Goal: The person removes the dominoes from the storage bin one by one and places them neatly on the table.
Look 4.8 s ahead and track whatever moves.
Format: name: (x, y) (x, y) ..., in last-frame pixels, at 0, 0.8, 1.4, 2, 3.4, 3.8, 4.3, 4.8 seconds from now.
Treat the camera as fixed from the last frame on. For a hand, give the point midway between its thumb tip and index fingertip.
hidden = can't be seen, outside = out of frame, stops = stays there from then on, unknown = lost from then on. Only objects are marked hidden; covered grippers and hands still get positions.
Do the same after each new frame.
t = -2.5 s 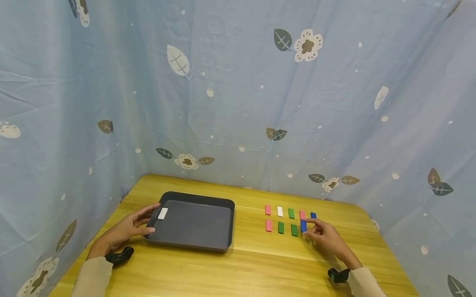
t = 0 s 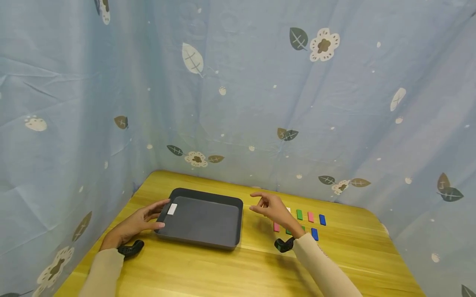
white domino: (172, 209) (172, 209) (172, 209) (172, 209) (173, 208) (173, 208) (176, 205) (184, 198)
right hand: (247, 203) (204, 205) (184, 207) (174, 208) (172, 209) (171, 209) (174, 206) (181, 200)

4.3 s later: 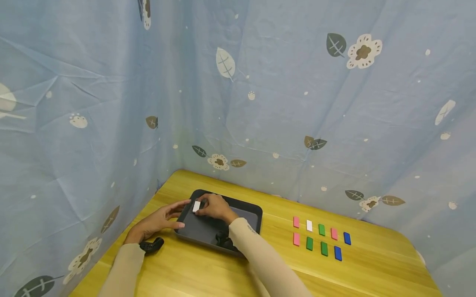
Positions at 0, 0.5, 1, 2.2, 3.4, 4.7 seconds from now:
white domino: (196, 206) (205, 200) (218, 202) (265, 210) (314, 233) hidden
right hand: (194, 207) (202, 201) (216, 203) (262, 211) (312, 234) unknown

